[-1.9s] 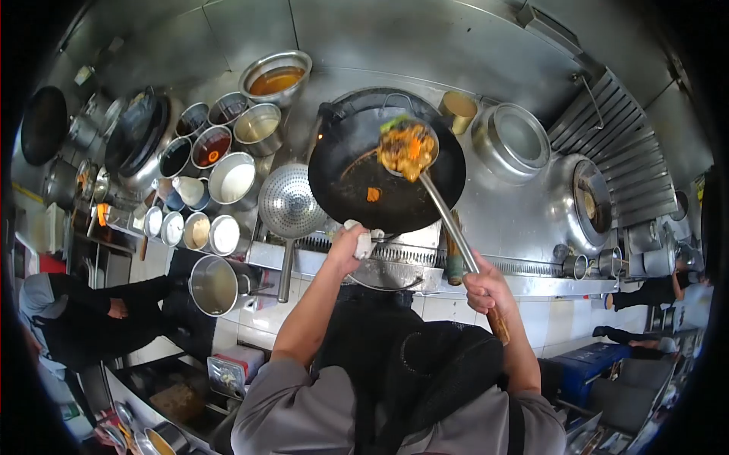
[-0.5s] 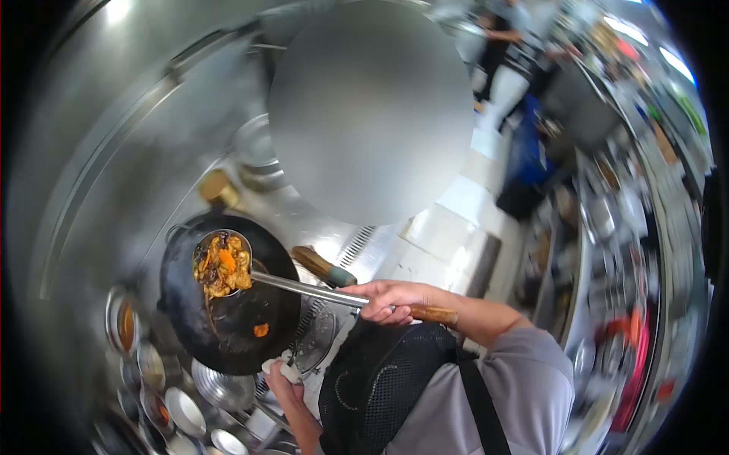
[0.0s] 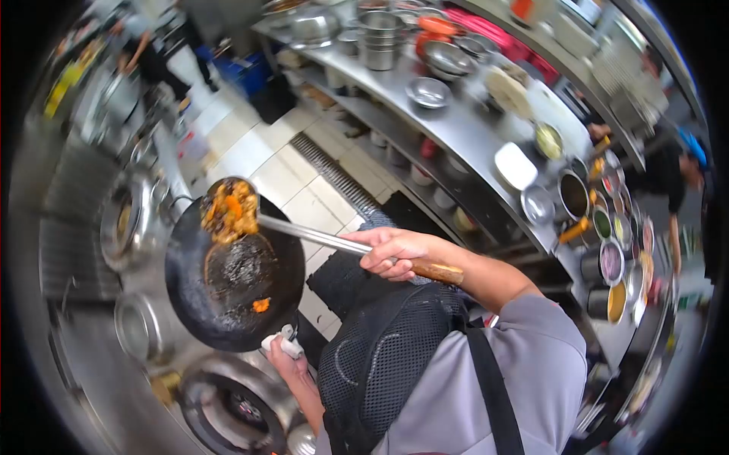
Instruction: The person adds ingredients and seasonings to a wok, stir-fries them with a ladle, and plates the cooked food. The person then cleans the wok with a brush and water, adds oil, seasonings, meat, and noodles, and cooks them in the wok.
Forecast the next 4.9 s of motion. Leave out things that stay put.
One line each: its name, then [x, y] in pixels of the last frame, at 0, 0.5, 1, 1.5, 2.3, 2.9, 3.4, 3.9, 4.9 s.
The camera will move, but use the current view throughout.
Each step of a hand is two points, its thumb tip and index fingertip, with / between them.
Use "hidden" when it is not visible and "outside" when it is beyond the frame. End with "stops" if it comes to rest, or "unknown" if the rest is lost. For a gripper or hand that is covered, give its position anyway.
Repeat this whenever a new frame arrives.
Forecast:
black wok: [235, 271] [274, 228] [313, 184] [339, 149] [367, 134] [403, 124] [394, 138] [384, 144] outside
steel ladle with wooden handle: [308, 234] [488, 309] [484, 306] [500, 269] [417, 201] [560, 251] [554, 270] [522, 281] [106, 377]
white cloth: [284, 344] [255, 317] [251, 284] [268, 239] [327, 237] [348, 232] [334, 240] [307, 240] [228, 442]
portion of stir-fried food: [230, 212] [482, 181] [504, 221] [485, 210] stops
left hand: [281, 326]/[277, 324] [246, 317]/[249, 316] [250, 281]/[252, 279] [269, 229]/[268, 223] [323, 224]/[314, 211] [371, 218]/[354, 207] [356, 222]/[344, 215] [316, 224]/[314, 222] outside
right hand: [371, 250]/[339, 231] [466, 397]/[492, 341] [450, 356]/[482, 330] [463, 324]/[496, 299] [434, 315]/[446, 275] [596, 330]/[592, 297] [542, 349]/[556, 316] [503, 354]/[529, 314] [128, 371]/[115, 361]

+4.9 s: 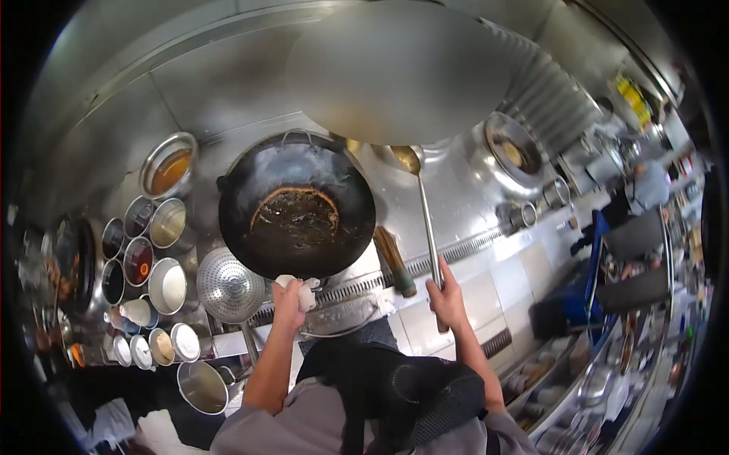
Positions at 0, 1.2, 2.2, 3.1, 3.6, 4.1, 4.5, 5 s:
black wok: [296, 209] [285, 170] stops
steel ladle with wooden handle: [427, 222] [454, 139] [454, 132] [462, 124] [463, 125] [346, 190] [233, 227] [242, 235]
white cloth: [300, 291] [278, 315] [272, 314] stops
bamboo wok brush with green grip: [394, 262] [394, 262] [394, 262] [394, 262] [394, 262] [394, 262] [394, 229] [345, 142]
left hand: [301, 279]/[293, 273] [275, 295]/[242, 286] [281, 200]/[279, 201] [312, 175]/[310, 173] [334, 230]/[326, 234] [358, 258]/[336, 219] [231, 251]/[214, 243] [191, 289]/[190, 290]
right hand: [431, 281]/[441, 255] [457, 153]/[458, 151] [461, 149]/[459, 141] [474, 162]/[474, 141] [480, 129]/[477, 130] [377, 198]/[366, 198] [387, 260]/[390, 228] [347, 177]/[343, 153]

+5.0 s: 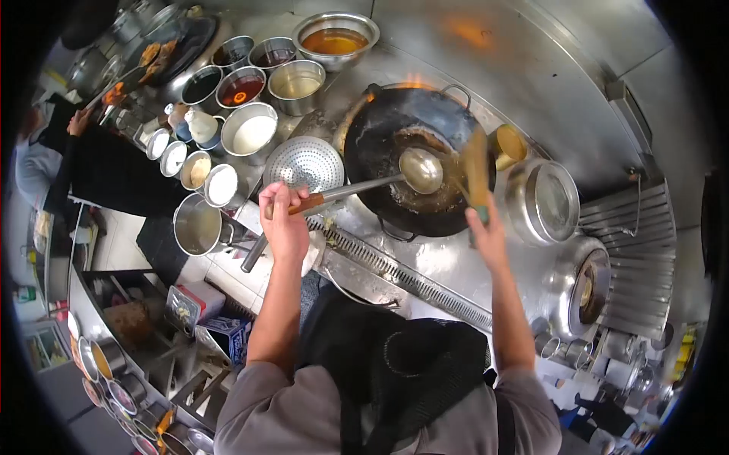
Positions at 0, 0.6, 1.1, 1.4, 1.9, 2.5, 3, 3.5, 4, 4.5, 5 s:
steel ladle with wooden handle: [362, 187] [362, 187] [345, 191] [341, 190] [352, 179] [365, 198] [382, 216] [381, 205] [421, 214] [476, 225] [516, 249]
bamboo wok brush with green grip: [477, 182] [425, 178] [444, 147] [423, 165] [416, 183] [414, 176] [389, 189] [439, 170] [515, 188] [558, 249] [590, 278]
left hand: [283, 186]/[281, 185] [321, 195]/[308, 190] [276, 196]/[269, 200] [299, 198]/[287, 198] [300, 189]/[288, 189] [322, 229]/[317, 218] [334, 247]/[347, 251] [342, 253]/[336, 234] [348, 270]/[347, 252] [371, 276]/[372, 252] [411, 288]/[418, 261]
right hand: [466, 216]/[477, 195] [442, 194]/[444, 177] [447, 170]/[455, 144] [438, 191]/[440, 164] [422, 193]/[428, 174] [424, 183]/[423, 175] [416, 216]/[421, 184] [451, 192]/[459, 164] [536, 202]/[539, 174] [584, 272]/[588, 244] [591, 313]/[606, 291]

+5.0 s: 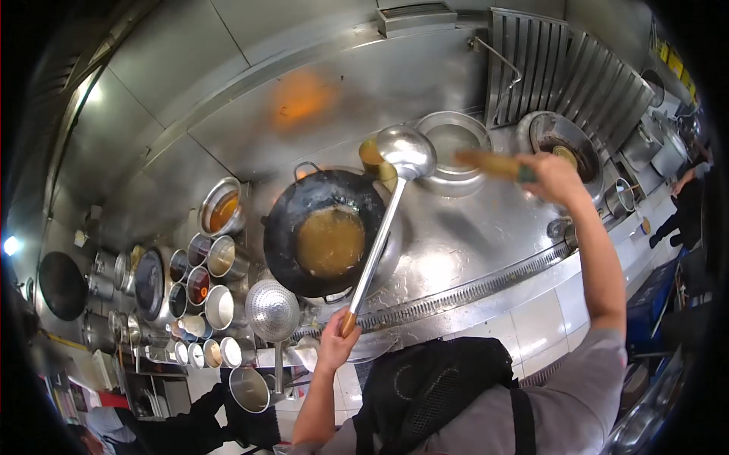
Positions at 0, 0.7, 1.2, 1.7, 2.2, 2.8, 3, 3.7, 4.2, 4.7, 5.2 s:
steel ladle with wooden handle: [382, 237] [408, 279] [368, 270] stops
white cloth: [305, 351] [305, 351] [312, 351] [302, 344] [329, 316] [341, 304] [334, 304] [341, 302] [336, 303] stops
bamboo wok brush with green grip: [497, 166] [412, 219] [328, 257] [308, 261] [299, 249] [295, 247] [310, 269] [359, 235] [358, 215] [345, 271] [338, 258]
left hand: [361, 326]/[349, 305] [421, 340]/[415, 327] [310, 355]/[293, 348] [293, 338]/[292, 332] [303, 307]/[321, 301] [335, 292]/[335, 290] [323, 295]/[328, 291] [335, 297]/[333, 291] [329, 297]/[331, 292] [326, 297]/[330, 292] [322, 296]/[327, 291]
right hand: [530, 186]/[521, 153] [436, 244]/[433, 218] [346, 260]/[336, 240] [324, 270]/[323, 252] [315, 261]/[316, 242] [312, 259]/[312, 241] [330, 272]/[325, 255] [367, 239]/[359, 227] [366, 233]/[355, 212] [352, 262]/[351, 252] [358, 259]/[346, 240]

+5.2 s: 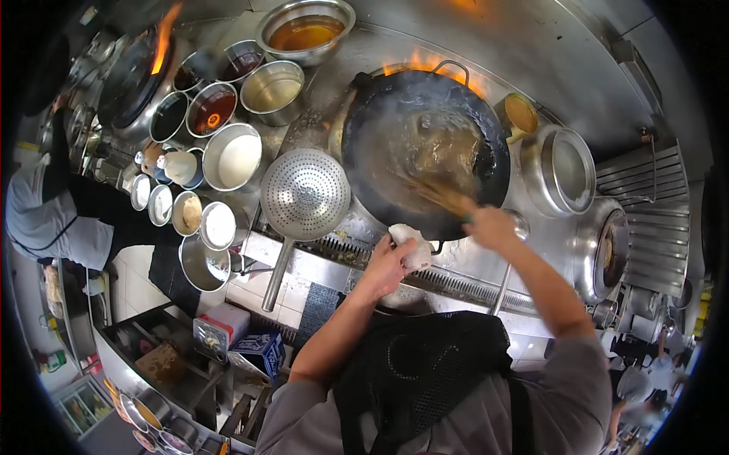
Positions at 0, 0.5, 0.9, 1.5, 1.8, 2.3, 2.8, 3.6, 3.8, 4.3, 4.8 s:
bamboo wok brush with green grip: [442, 197] [417, 195] [422, 142] [397, 158] [485, 191] [418, 202] [372, 146] [478, 166] [410, 142] [459, 142] [470, 192]
right hand: [466, 217]/[465, 186] [436, 204]/[435, 184] [440, 170]/[443, 148] [411, 191]/[419, 169] [495, 213]/[493, 190] [442, 223]/[438, 192] [380, 167]/[385, 156] [482, 191]/[485, 166] [417, 168]/[426, 150] [468, 168]/[473, 144] [487, 214]/[480, 186]

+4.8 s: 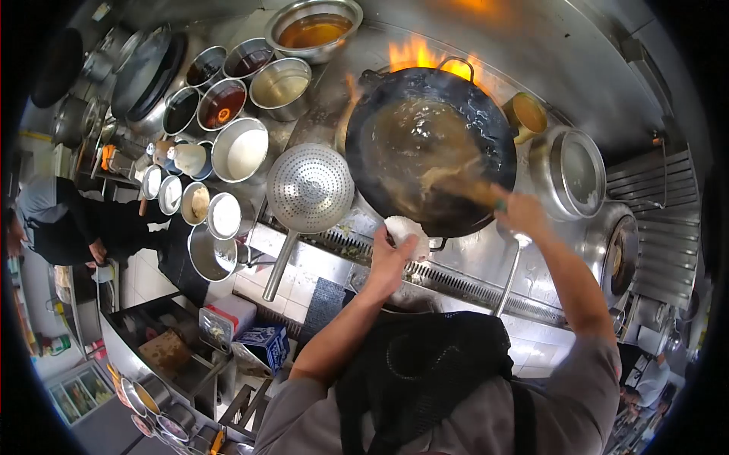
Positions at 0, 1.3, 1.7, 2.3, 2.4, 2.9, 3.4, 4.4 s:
black wok: [431, 152] [412, 166] [417, 157] [439, 159] [442, 163] [455, 171] [540, 214] [432, 161]
white cloth: [408, 237] [409, 224] [418, 226] [405, 234] [407, 236] [415, 259] [448, 259] [400, 227]
bamboo wok brush with green grip: [473, 190] [414, 166] [442, 143] [519, 199] [516, 235] [523, 262] [565, 268] [502, 298]
left hand: [413, 233]/[404, 222] [420, 232]/[395, 224] [424, 229]/[398, 219] [419, 225]/[415, 220] [419, 230]/[415, 222] [427, 255]/[418, 244] [448, 281]/[441, 248] [412, 224]/[409, 215]
right hand: [490, 212]/[484, 184] [419, 187]/[423, 165] [442, 172]/[450, 154] [517, 235]/[529, 210] [509, 272]/[524, 249] [516, 302]/[525, 274] [570, 255]/[558, 258] [481, 328]/[502, 312]

